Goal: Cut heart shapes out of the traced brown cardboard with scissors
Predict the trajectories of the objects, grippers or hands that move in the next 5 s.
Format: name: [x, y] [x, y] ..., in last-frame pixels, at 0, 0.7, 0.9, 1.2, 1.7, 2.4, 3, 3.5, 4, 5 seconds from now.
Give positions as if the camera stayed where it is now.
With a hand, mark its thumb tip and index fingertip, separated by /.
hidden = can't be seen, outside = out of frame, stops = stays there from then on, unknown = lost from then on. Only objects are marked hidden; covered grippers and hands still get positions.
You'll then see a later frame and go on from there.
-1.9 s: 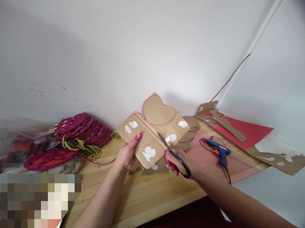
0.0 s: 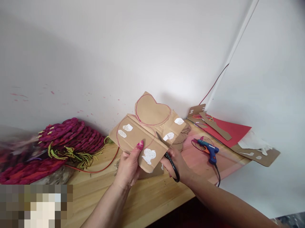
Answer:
black-handled scissors: [168, 158] [171, 159] [171, 159] [172, 158] [173, 160] [175, 158] [172, 159] [172, 160] [171, 162] [193, 146]
traced brown cardboard sheet with white patches: [147, 132] [149, 134] [149, 134] [150, 134] [152, 136] [153, 136] [152, 136] [152, 139] [150, 140] [128, 126]
left hand: [145, 141]/[140, 136] [147, 144]/[143, 138] [147, 144]/[143, 137] [148, 143]/[143, 137] [150, 145]/[145, 139] [149, 146]/[145, 140] [149, 145]/[146, 139] [149, 147]/[145, 140] [149, 146]/[145, 140] [122, 132]/[118, 126]
right hand: [153, 158]/[162, 163] [155, 157]/[167, 165] [156, 161]/[167, 166] [160, 163]/[169, 165] [163, 166]/[169, 165] [163, 165]/[167, 170] [157, 160]/[161, 163] [161, 165]/[166, 168] [158, 164]/[164, 168] [184, 146]/[190, 152]

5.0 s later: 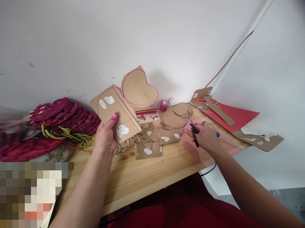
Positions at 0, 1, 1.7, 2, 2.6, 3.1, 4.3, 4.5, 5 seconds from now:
black-handled scissors: [193, 130] [166, 139] [165, 137] [166, 138] [166, 138] [165, 139] [165, 142] [165, 142] [161, 142]
traced brown cardboard sheet with white patches: [124, 108] [140, 119] [141, 120] [139, 118] [142, 121] [142, 121] [144, 123] [144, 125] [141, 127]
left hand: [118, 114]/[113, 108] [133, 118]/[131, 117] [136, 119]/[134, 118] [134, 119]/[133, 117] [137, 120]/[135, 119] [138, 121]/[136, 119] [140, 122]/[137, 121] [141, 124]/[138, 123] [140, 125]/[137, 123]
right hand: [183, 131]/[190, 136] [155, 142]/[166, 146] [154, 138]/[166, 142] [155, 139]/[167, 143] [155, 137]/[167, 143] [155, 136]/[168, 141] [156, 138]/[165, 147] [155, 139]/[164, 149] [150, 139]/[160, 149]

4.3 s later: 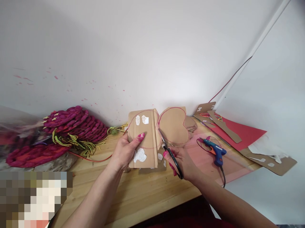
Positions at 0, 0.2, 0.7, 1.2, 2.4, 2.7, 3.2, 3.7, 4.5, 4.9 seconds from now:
black-handled scissors: [171, 156] [170, 156] [165, 155] [164, 156] [167, 154] [172, 142] [184, 139] [178, 145] [157, 150] [157, 150]
traced brown cardboard sheet with white patches: [151, 136] [150, 137] [147, 139] [146, 140] [137, 133] [147, 136] [156, 145] [142, 129] stops
left hand: [147, 134]/[143, 133] [148, 136]/[144, 134] [146, 136]/[142, 134] [145, 137]/[142, 134] [137, 129]/[136, 129] [144, 132]/[143, 130] [145, 144]/[142, 140] [132, 126]/[127, 123] [132, 130]/[128, 127] [133, 129]/[128, 127]
right hand: [161, 151]/[170, 162] [160, 152]/[169, 163] [155, 151]/[164, 163] [154, 153]/[164, 164] [158, 149]/[162, 161] [159, 147]/[167, 151] [174, 144]/[180, 144] [172, 140]/[173, 152] [152, 144]/[152, 154] [152, 145]/[152, 155]

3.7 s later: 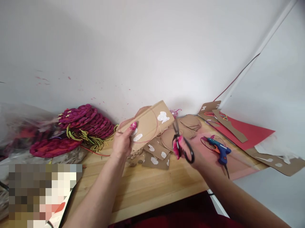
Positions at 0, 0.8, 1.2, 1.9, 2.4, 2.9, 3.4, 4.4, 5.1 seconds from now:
black-handled scissors: [181, 141] [162, 146] [161, 146] [162, 146] [169, 143] [168, 145] [169, 151] [162, 157] [156, 159]
traced brown cardboard sheet with white patches: [147, 125] [147, 125] [147, 124] [148, 125] [151, 127] [152, 128] [148, 136] [138, 148] [131, 150]
left hand: [138, 123]/[133, 120] [138, 126]/[134, 124] [138, 126]/[134, 124] [140, 127]/[135, 125] [144, 128]/[139, 125] [145, 127]/[140, 124] [142, 135]/[136, 130] [132, 149]/[127, 141] [125, 149]/[122, 143]
right hand: [176, 136]/[177, 149] [156, 140]/[156, 150] [156, 141]/[156, 150] [156, 140]/[159, 153] [163, 136]/[164, 150] [161, 139]/[166, 151] [162, 143]/[165, 159] [153, 148]/[158, 167] [145, 154]/[155, 168]

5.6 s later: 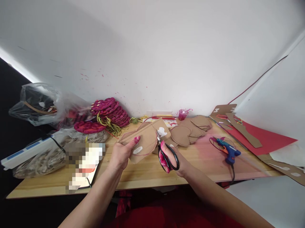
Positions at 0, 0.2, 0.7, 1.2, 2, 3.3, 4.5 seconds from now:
black-handled scissors: [166, 152] [167, 152] [170, 152] [170, 151] [169, 153] [166, 151] [209, 148]
traced brown cardboard sheet with white patches: [143, 139] [144, 140] [144, 143] [144, 144] [143, 147] [136, 151] [180, 135]
left hand: [140, 137]/[136, 132] [140, 137]/[136, 133] [141, 139]/[138, 133] [143, 140]/[140, 135] [143, 142]/[140, 138] [138, 143]/[135, 139] [182, 128]/[175, 125]
right hand: [159, 141]/[162, 161] [162, 140]/[162, 161] [166, 138]/[162, 160] [167, 137]/[165, 158] [160, 146]/[167, 159] [157, 148]/[166, 157] [198, 147]/[202, 151]

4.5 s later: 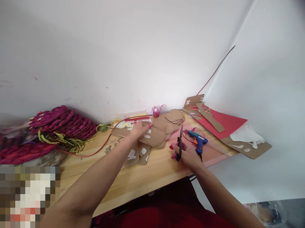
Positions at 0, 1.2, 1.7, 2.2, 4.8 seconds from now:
black-handled scissors: [180, 144] [182, 129] [186, 127] [172, 149] [174, 148]
traced brown cardboard sheet with white patches: [152, 135] [165, 127] [158, 121] [127, 123] [177, 117]
cardboard heart cutout with red outline: [161, 131] [162, 138] [153, 134] [124, 138] [173, 123]
left hand: [154, 127]/[147, 125] [165, 125]/[159, 122] [160, 119]/[156, 117] [127, 123]/[127, 117] [159, 129]/[158, 128]
right hand: [169, 145]/[174, 147] [173, 131]/[176, 133] [176, 131]/[178, 134] [172, 152]/[176, 153] [181, 112]/[189, 111]

